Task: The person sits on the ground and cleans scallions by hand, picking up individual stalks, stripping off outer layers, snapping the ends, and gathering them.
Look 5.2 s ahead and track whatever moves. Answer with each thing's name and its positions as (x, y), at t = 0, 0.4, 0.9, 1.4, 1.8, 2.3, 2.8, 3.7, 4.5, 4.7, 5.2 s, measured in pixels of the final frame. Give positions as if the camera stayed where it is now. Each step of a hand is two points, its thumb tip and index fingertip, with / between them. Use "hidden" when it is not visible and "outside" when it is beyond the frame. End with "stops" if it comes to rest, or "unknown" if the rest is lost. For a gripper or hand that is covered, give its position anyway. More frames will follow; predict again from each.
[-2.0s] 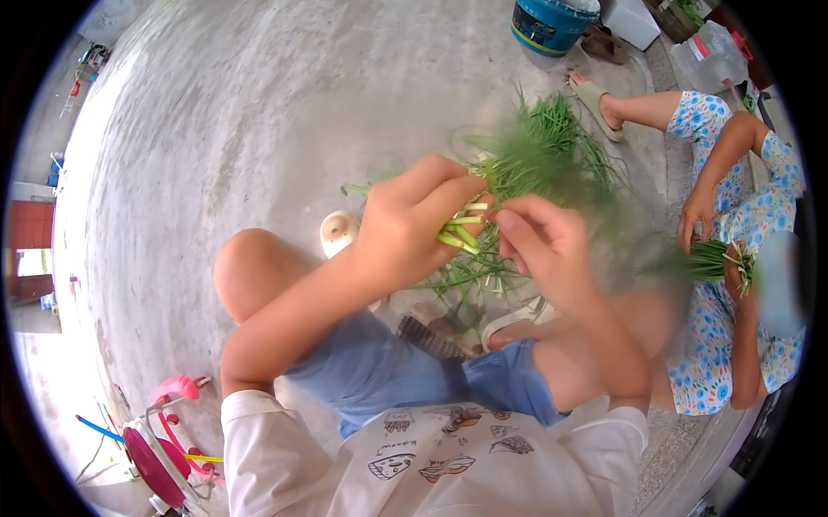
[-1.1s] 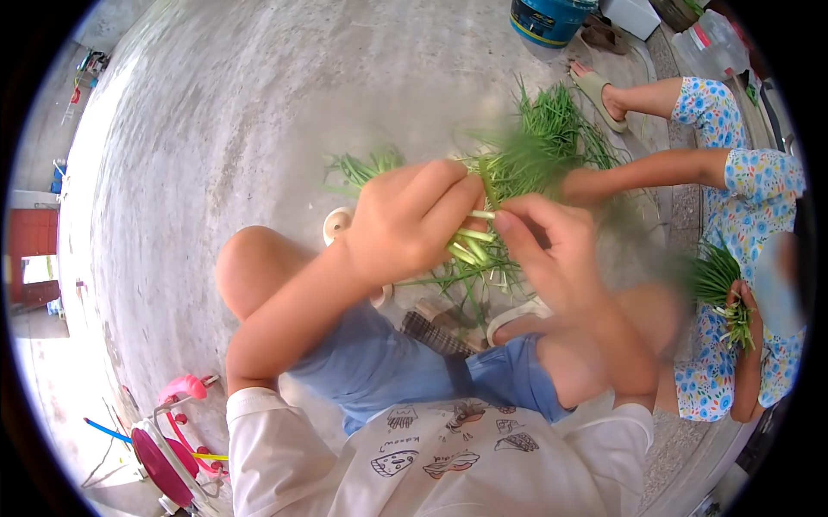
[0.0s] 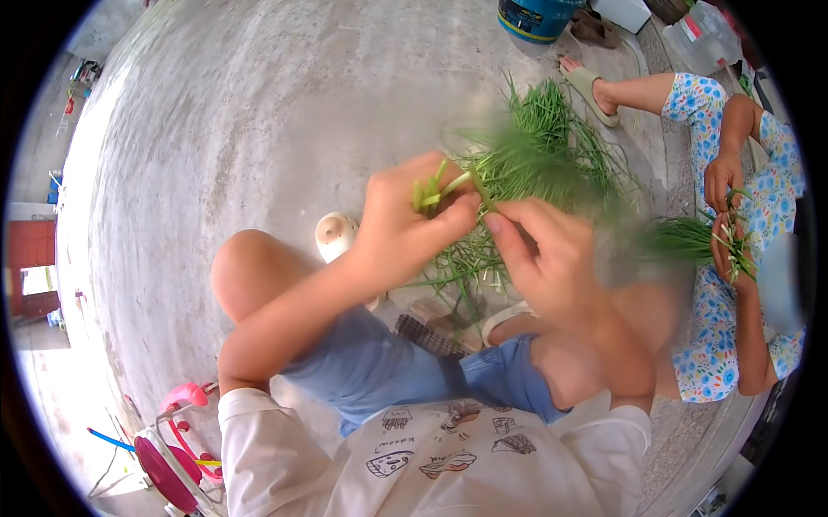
bunch of scallions: (431, 194) (414, 192) (384, 183) (400, 201) (405, 187) (408, 180) (425, 188) (387, 159) (385, 188) (387, 186) (381, 183)
single scallion stalk: (485, 200) (470, 201) (449, 186) (535, 150) (501, 208) (455, 173) (462, 176) (459, 154) (463, 189) (459, 189) (453, 192)
left hand: (466, 203)/(460, 203) (450, 200)/(447, 201) (410, 193)/(410, 196) (389, 208)/(419, 193) (441, 197)/(441, 181) (455, 187)/(451, 192) (457, 200)/(457, 197) (405, 160)/(410, 163) (431, 191)/(438, 189) (434, 191)/(438, 185) (427, 188)/(431, 185)
right hand: (498, 221)/(505, 218) (486, 221)/(487, 222) (474, 189)/(467, 217) (551, 122)/(526, 136) (492, 150)/(476, 144) (474, 153)/(464, 144) (456, 179)/(451, 172) (478, 169)/(477, 163) (477, 200)/(478, 199) (469, 204)/(472, 202) (467, 208)/(470, 201)

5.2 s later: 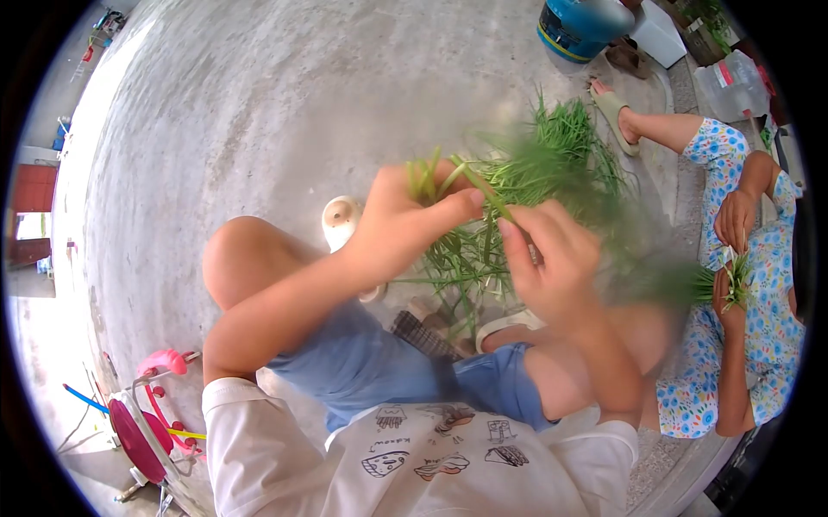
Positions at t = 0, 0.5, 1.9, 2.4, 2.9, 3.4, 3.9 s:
bunch of scallions: (426, 184) (426, 186) (454, 162) (423, 159) (474, 286) (459, 214) (456, 189)
single scallion stalk: (499, 207) (498, 209) (533, 220) (540, 194) (504, 254) (497, 213) (513, 193)
left hand: (475, 199)/(476, 195) (471, 201)/(468, 206) (486, 179)/(481, 183) (451, 170)/(415, 177) (474, 273)/(480, 259) (482, 223)/(481, 214) (512, 199)/(507, 179)
right hand: (509, 226)/(515, 219) (508, 230)/(514, 221) (532, 183)/(517, 197) (548, 189)/(539, 200) (528, 263)/(532, 264) (524, 213)/(502, 205) (523, 209)/(518, 176)

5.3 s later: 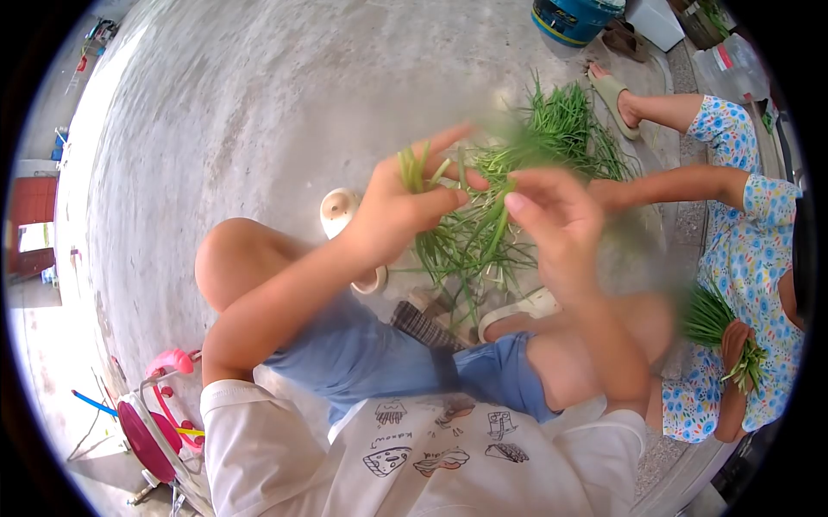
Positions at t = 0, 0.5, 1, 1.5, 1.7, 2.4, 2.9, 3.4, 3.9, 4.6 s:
bunch of scallions: (418, 178) (432, 186) (431, 192) (422, 202) (417, 200) (425, 204) (393, 181) (397, 170) (426, 161) (444, 198)
single scallion stalk: (503, 213) (499, 221) (501, 237) (496, 251) (489, 251) (427, 276) hidden hidden hidden hidden
single scallion stalk: hidden hidden hidden hidden hidden hidden hidden hidden (543, 211) (685, 121)
left hand: (459, 198)/(464, 128) (474, 202)/(456, 123) (476, 210)/(482, 196) (471, 227)/(483, 180) (472, 219)/(476, 206) (470, 203)/(477, 212) (432, 169)/(446, 195) (425, 159)/(430, 193) (448, 159)/(436, 193) (458, 207)/(443, 200)
right hand: (512, 201)/(514, 177) (507, 204)/(508, 183) (512, 222)/(513, 201) (505, 235)/(506, 214) (495, 238)/(497, 217) (594, 156)/(583, 145) (557, 227)/(557, 225) (537, 224)/(543, 225) (535, 214)/(542, 220) (750, 104)/(742, 95)

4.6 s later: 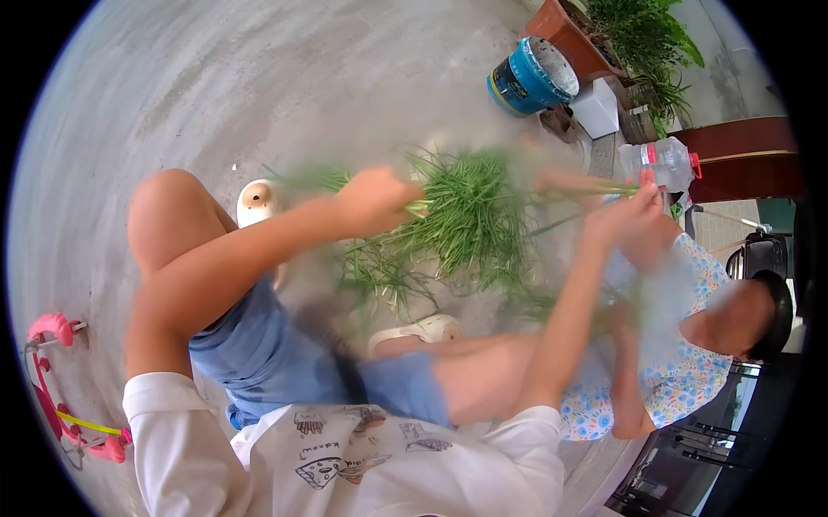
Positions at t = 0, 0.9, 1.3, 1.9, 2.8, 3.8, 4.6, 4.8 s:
bunch of scallions: (409, 204) (465, 225) (434, 162) (414, 207) (417, 191) (429, 257) (406, 304) (406, 285)
single scallion stalk: (602, 191) (497, 253) (493, 220) (457, 218) (480, 219) (467, 239) (435, 307) (440, 303)
left hand: (419, 214)/(406, 206) (491, 250)/(487, 230) (478, 175)/(465, 182) (444, 239)/(449, 212) (442, 204)/(466, 191) (427, 250)/(465, 225) (429, 322)/(418, 317) (431, 321)/(418, 324)
right hand: (655, 187)/(651, 182) (502, 233)/(508, 214) (497, 228)/(498, 217) (468, 233)/(474, 226) (488, 237)/(498, 229) (470, 247)/(477, 239) (433, 322)/(437, 313) (438, 316)/(446, 309)

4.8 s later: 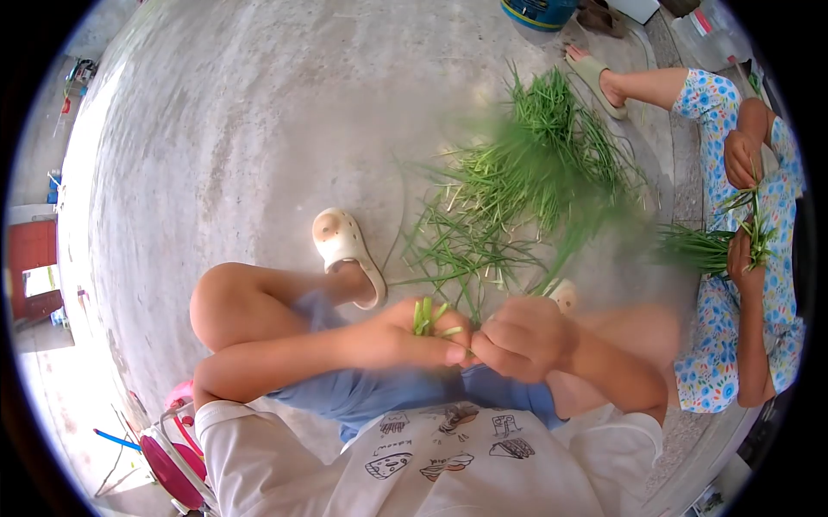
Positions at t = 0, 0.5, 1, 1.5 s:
bunch of scallions: (428, 321) (413, 275) (435, 290) (475, 308)
single scallion stalk: (476, 331) (470, 246) (483, 244) (512, 261)
left hand: (463, 357)/(453, 361) (451, 245)/(463, 264) (454, 268)/(461, 249) (471, 288)/(486, 277)
right hand: (479, 343)/(481, 340) (485, 243)/(483, 233) (496, 239)/(492, 235) (528, 184)/(524, 199)

